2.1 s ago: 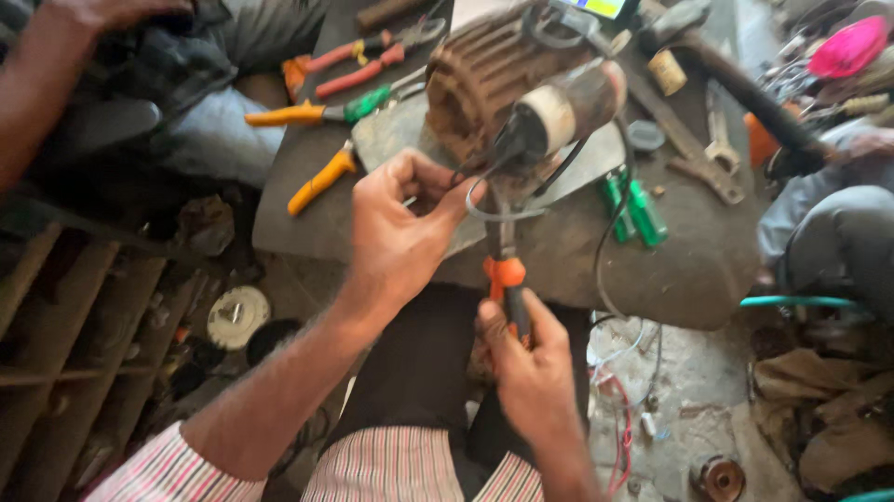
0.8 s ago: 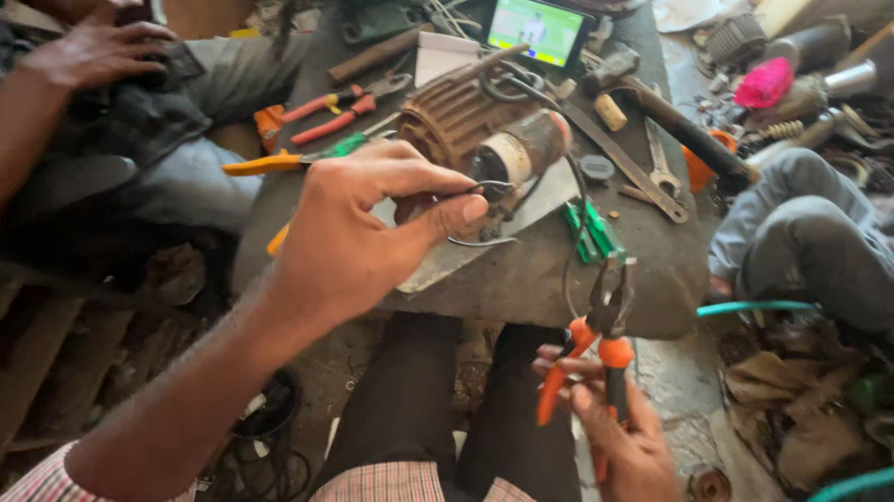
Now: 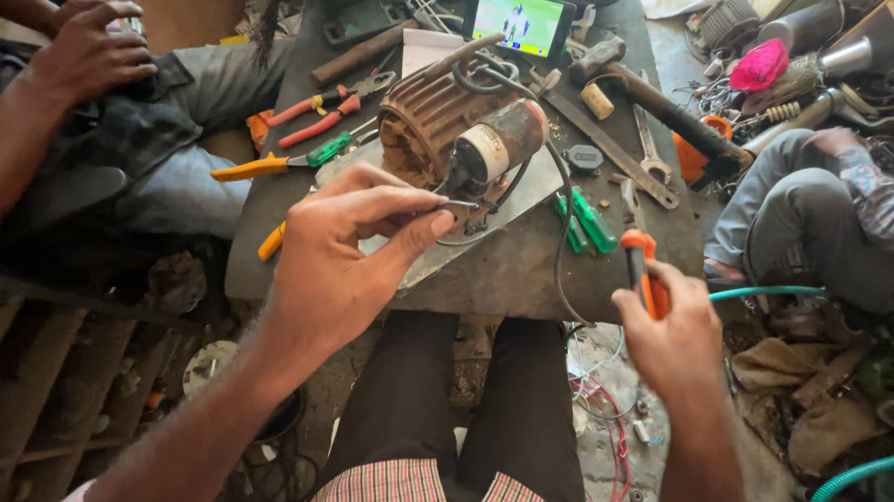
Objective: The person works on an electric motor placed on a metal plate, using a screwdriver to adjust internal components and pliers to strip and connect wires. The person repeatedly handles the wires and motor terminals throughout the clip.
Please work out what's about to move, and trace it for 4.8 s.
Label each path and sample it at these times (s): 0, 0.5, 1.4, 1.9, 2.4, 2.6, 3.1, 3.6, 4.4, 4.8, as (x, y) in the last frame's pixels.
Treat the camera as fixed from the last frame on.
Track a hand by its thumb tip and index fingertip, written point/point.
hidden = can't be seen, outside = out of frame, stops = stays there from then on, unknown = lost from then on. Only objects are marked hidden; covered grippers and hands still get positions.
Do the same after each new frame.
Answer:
orange and black combination pliers: (638, 248) (640, 227) (641, 235) stops
thin black capacitor wire: (450, 202) (448, 210) (449, 207) (452, 208) (452, 200) (461, 194) (464, 199) (463, 202) (471, 102) (457, 107)
thin grey-black capacitor wire: (464, 243) (464, 243) (472, 246) (478, 247) (503, 242) (495, 212) (492, 209) (488, 209) (514, 83) (541, 84)
left hand: (440, 228)/(441, 199) (446, 225)/(446, 201) (451, 226)/(449, 206) (451, 229)/(453, 208) (450, 220)/(449, 198) (457, 213)/(453, 189) (457, 216)/(458, 192) (453, 213)/(454, 190) (490, 113)/(487, 61) (491, 141)/(497, 77)
right hand: (619, 291)/(650, 262) (628, 264)/(652, 232) (476, 256)/(482, 246) (470, 261)/(474, 252) (486, 253)/(498, 241) (491, 241)/(500, 221) (493, 235)/(497, 216) (492, 232)/(494, 213) (502, 71)/(520, 65) (497, 83)/(554, 25)

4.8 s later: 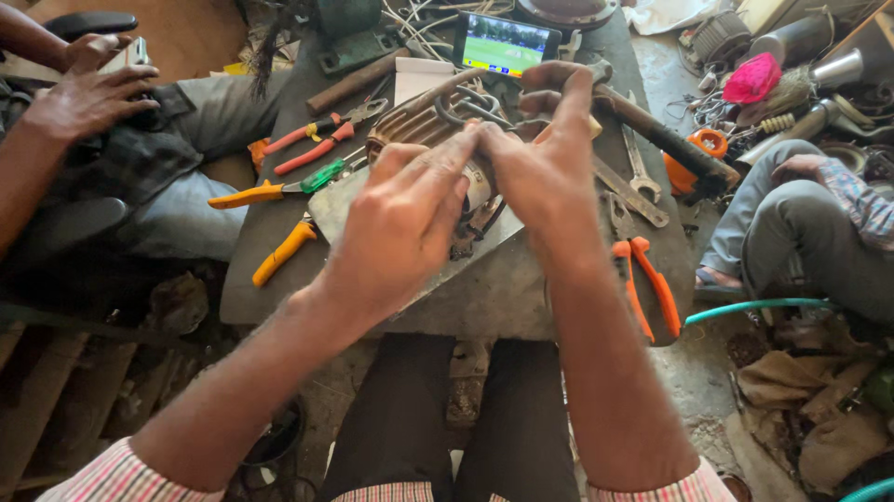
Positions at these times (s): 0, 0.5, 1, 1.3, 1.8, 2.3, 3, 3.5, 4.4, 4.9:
thin black capacitor wire: (436, 144) (419, 152) (402, 159) stops
thin grey-black capacitor wire: (511, 128) (488, 144) stops
short motor lead wires: hidden hidden (451, 227) (451, 227) (464, 217) (465, 232) (446, 232) (447, 225) (435, 212) (409, 219)
left hand: (464, 185)/(467, 124) (437, 178)/(456, 131) (351, 200)/(292, 133) (430, 252)/(434, 245) (451, 237)/(436, 224) (450, 255)/(449, 239) (433, 249)/(444, 241) (432, 251)/(443, 253) (445, 274)/(423, 247) (433, 264)/(443, 278)
right hand: (471, 124)/(525, 67) (555, 407)/(575, 389) (564, 470)/(576, 456) (486, 407)/(497, 391) (476, 231)/(484, 207) (481, 248)/(488, 239) (484, 240)/(490, 231) (475, 233)/(482, 228) (457, 247)/(462, 236) (458, 249)/(474, 252)

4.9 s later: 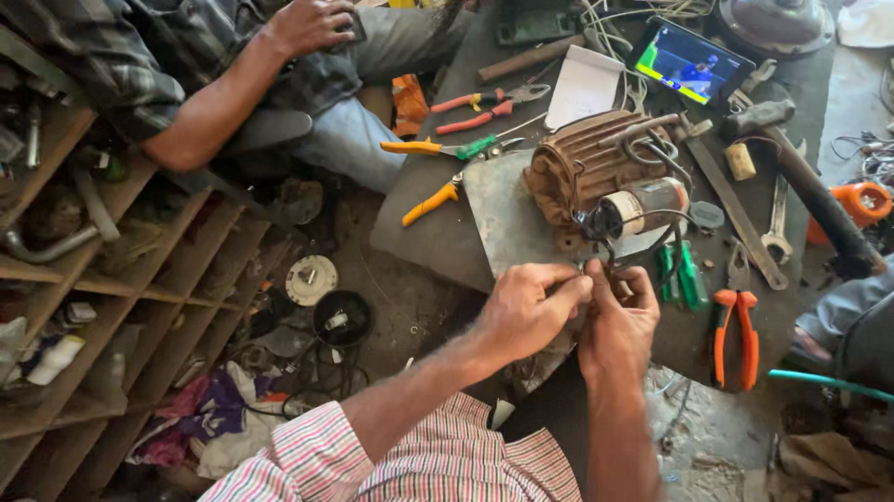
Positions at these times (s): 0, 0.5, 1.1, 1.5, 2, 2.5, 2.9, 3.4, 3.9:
short motor lead wires: (594, 255) (612, 260) (610, 273) (605, 271) (606, 267) (612, 269) (610, 262) (604, 269) (601, 265)
left hand: (584, 283)/(583, 293) (576, 264)/(563, 254) (588, 243)/(594, 247) (591, 241)/(596, 244) (590, 243)/(594, 249) (578, 255)/(588, 261) (584, 249)/(591, 251) (570, 255)/(577, 255) (569, 264)/(576, 262)
right hand: (597, 265)/(610, 273) (590, 272)/(583, 277) (600, 294)/(590, 306) (603, 316)/(594, 329) (612, 354)/(596, 367) (597, 299)/(619, 274) (595, 289)/(614, 266) (600, 278)/(629, 268) (596, 274)/(632, 266)

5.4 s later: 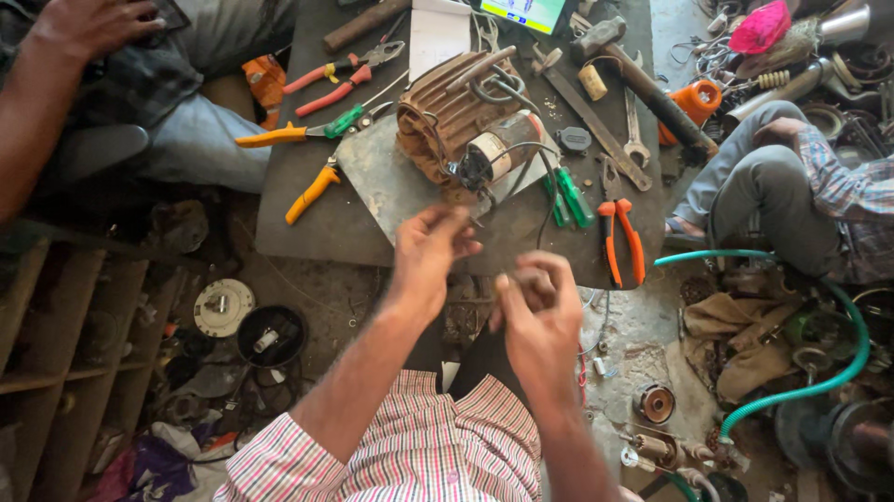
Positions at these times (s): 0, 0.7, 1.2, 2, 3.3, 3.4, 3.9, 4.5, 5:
left hand: (461, 209)/(466, 210) (458, 218)/(469, 218) (465, 227)/(479, 220) (473, 221)/(476, 221) (472, 227)/(480, 219) (473, 228)/(479, 219) (470, 220)/(481, 217) (475, 208)/(473, 219) (464, 218)/(478, 210)
right hand: (499, 280)/(517, 264) (636, 358)/(632, 361) (508, 256)/(513, 245) (493, 225)/(495, 229) (499, 224)/(494, 220) (502, 226)/(516, 218) (503, 231)/(496, 214) (485, 224)/(488, 213) (487, 223)/(482, 208)

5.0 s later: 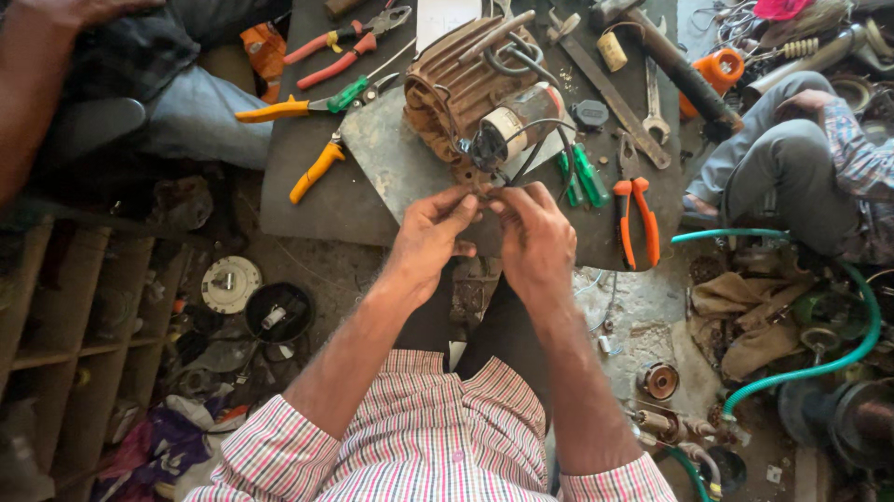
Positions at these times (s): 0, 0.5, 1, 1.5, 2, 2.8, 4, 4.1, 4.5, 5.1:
short motor lead wires: (487, 194) (487, 195) (491, 194) (497, 186) (512, 184) (510, 183) (512, 191) (513, 193) (507, 195) (500, 196)
left hand: (473, 201)/(487, 193) (482, 203)/(485, 198) (477, 193)/(484, 205) (487, 213)/(479, 215) (495, 188)/(493, 193) (493, 175)/(507, 181) (503, 224)/(500, 211) (506, 226)/(503, 208) (507, 232)/(494, 217) (472, 219)/(470, 207)
right hand: (498, 207)/(492, 192) (495, 210)/(494, 196) (503, 211)/(522, 193) (508, 183)/(514, 188) (513, 198)/(520, 197) (523, 205)/(532, 199) (530, 209)/(532, 200) (530, 208)/(534, 198) (520, 214)/(522, 203) (518, 214)/(525, 203)

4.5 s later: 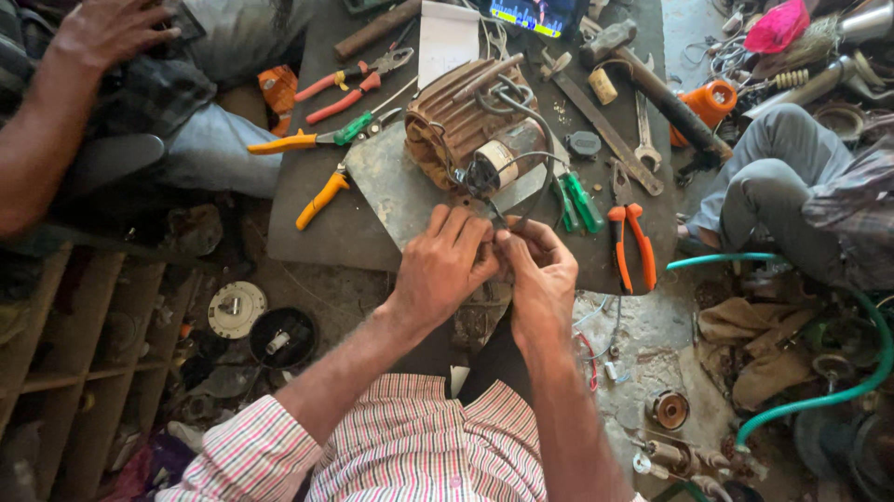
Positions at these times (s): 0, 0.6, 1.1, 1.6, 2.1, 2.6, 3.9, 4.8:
left hand: (495, 250)/(482, 236) (462, 238)/(461, 227) (470, 223)/(485, 222) (482, 215)/(480, 223) (478, 222)/(482, 220) (479, 226)/(478, 219) (475, 224)/(487, 223) (480, 225)/(486, 225)
right hand: (507, 233)/(510, 223) (505, 233)/(513, 222) (511, 232)/(520, 217) (507, 234)/(528, 213) (501, 229)/(545, 207) (483, 233)/(501, 228) (516, 231)/(517, 215) (490, 233)/(496, 220)

